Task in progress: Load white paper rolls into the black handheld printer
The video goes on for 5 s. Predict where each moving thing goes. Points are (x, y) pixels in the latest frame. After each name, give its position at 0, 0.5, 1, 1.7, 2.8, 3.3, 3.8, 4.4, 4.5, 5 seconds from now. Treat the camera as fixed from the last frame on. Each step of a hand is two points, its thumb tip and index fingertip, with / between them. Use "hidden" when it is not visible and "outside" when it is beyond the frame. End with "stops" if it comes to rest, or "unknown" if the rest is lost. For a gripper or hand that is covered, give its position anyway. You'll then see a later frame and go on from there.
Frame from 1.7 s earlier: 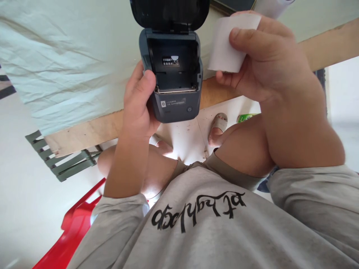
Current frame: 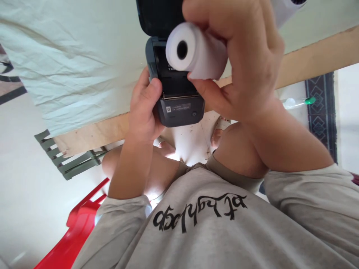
black handheld printer: (175, 84) (178, 85) (177, 79) (179, 79) (178, 79) (179, 80) (176, 80) (181, 72) (181, 72) (182, 82)
white paper roll with narrow core: (196, 51) (188, 63) (178, 82) (183, 87) (185, 112) (184, 111) (179, 112) (184, 89) (184, 89) (187, 80)
left hand: (158, 71)/(170, 67) (160, 77)/(171, 63) (152, 77)/(170, 67) (181, 110)/(168, 67) (172, 92)/(163, 63) (143, 68)/(165, 61) (143, 74)/(164, 74) (150, 65)/(171, 61) (152, 66)/(172, 62) (160, 66)/(184, 68)
right hand: (207, 57)/(196, 25) (203, 78)/(193, 59) (194, 97)/(196, 96) (226, 43)/outside (192, 91)/(178, 40) (193, 87)/(178, 46) (196, 108)/(175, 40) (200, 79)/(201, 39) (205, 68)/(209, 35) (206, 58)/(204, 60)

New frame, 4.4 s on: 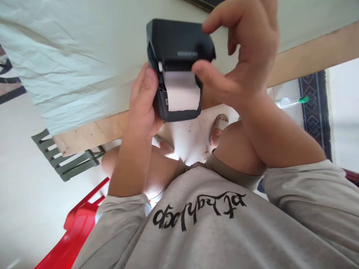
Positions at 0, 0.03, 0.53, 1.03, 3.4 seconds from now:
black handheld printer: (179, 70) (179, 70) (180, 79) (185, 84) (174, 75)
white paper roll with narrow core: (182, 86) (182, 86) (185, 78) hidden (207, 36)
white paper roll with wide core: (263, 18) (263, 18) (263, 18) (263, 18) (258, 11)
left hand: (150, 64)/(169, 60) (151, 64)/(170, 61) (159, 64)/(182, 66) (165, 69)/(186, 71) (145, 59)/(166, 61)
right hand: (197, 76)/(197, 39) (201, 65)/(204, 35) (202, 57)/(200, 59) unknown

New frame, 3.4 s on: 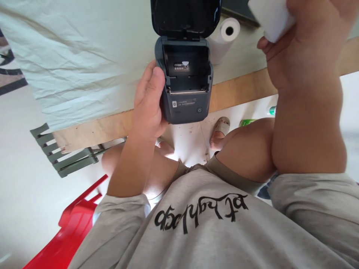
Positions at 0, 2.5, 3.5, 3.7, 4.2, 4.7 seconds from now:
white paper roll with wide core: (272, 16) (195, 58) (191, 84) (193, 104) (191, 110) (192, 110)
left hand: (157, 59)/(178, 62) (163, 63)/(175, 56) (189, 111)/(178, 67) (189, 113)/(178, 69) (174, 80)/(179, 62) (175, 82)/(180, 64)
right hand: outside (211, 71)/(198, 63) (242, 24)/(243, 1) (221, 61)/(213, 47) (199, 86)/(196, 55) (196, 85)/(192, 53)

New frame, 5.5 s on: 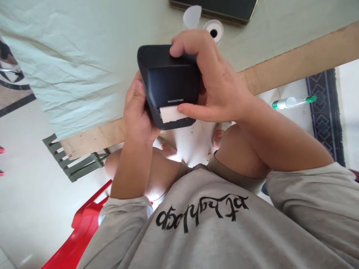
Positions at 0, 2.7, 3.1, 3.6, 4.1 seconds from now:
black handheld printer: (171, 84) (172, 85) (165, 87) stops
white paper roll with narrow core: (212, 32) (212, 32) (212, 32) (208, 38) (225, 46)
white paper roll with wide core: (173, 114) (268, 16) stops
left hand: (140, 70)/(157, 72) (142, 72)/(158, 76) (136, 73)/(163, 78) (133, 74)/(163, 74) (134, 73)/(161, 74)
right hand: (181, 104)/(171, 56) (232, 64)/(232, 64) (206, 62)/(190, 28) (206, 58)/(203, 24) (230, 45)/(220, 26)

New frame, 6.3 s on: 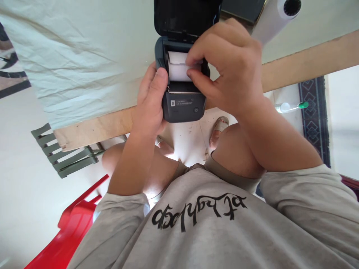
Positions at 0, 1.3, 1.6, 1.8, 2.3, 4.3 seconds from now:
white paper roll with narrow core: (183, 66) (188, 85) (189, 84) (188, 85) (190, 88) (191, 81)
left hand: (161, 62)/(181, 62) (187, 93)/(175, 63) (185, 94)/(175, 59) (186, 94)/(175, 60) (190, 98)/(174, 57) (172, 71)/(180, 58)
right hand: (196, 71)/(191, 67) (193, 101)/(199, 79) (192, 98)/(201, 66) (194, 98)/(201, 66) unknown

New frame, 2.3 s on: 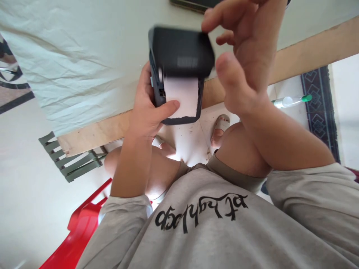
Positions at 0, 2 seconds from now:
white paper roll with narrow core: (182, 90) (182, 82)
left hand: (181, 100)/(164, 60) (162, 74)/(169, 60)

